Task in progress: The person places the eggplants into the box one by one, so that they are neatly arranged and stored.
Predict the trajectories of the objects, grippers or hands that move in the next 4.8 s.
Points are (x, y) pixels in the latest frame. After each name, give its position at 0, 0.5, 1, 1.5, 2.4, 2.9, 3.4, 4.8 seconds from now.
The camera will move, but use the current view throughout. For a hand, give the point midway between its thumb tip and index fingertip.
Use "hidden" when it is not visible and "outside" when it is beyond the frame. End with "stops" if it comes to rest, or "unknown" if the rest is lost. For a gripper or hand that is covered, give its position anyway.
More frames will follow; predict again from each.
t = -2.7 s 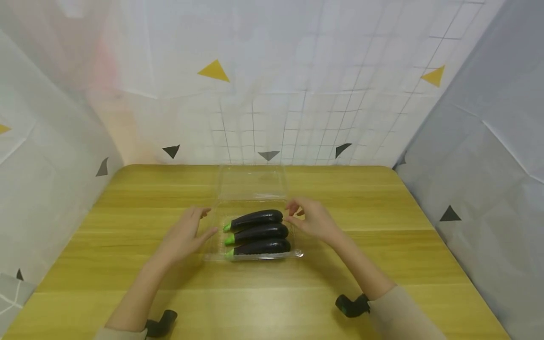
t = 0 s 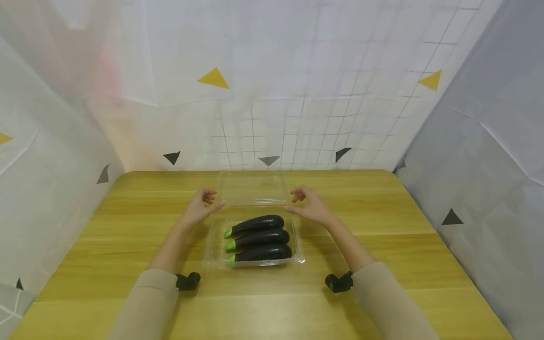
left hand: (225, 198) (224, 197) (224, 197) (225, 199) (218, 192) (218, 193) (217, 192) (215, 179)
right hand: (293, 201) (294, 201) (293, 201) (295, 196) (296, 197) (300, 186) (299, 188) (303, 177)

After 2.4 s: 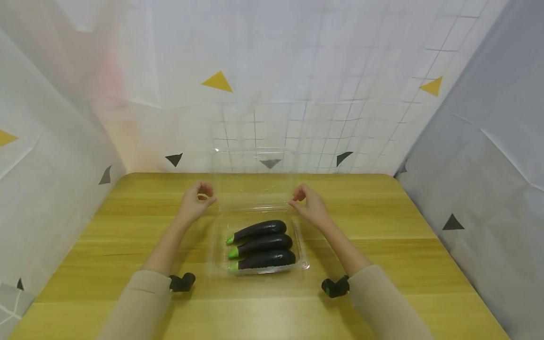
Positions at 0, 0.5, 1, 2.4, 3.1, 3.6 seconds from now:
left hand: (220, 194) (219, 195) (219, 194) (217, 181) (215, 176) unknown
right hand: (298, 200) (302, 189) (301, 191) (305, 180) (306, 171) unknown

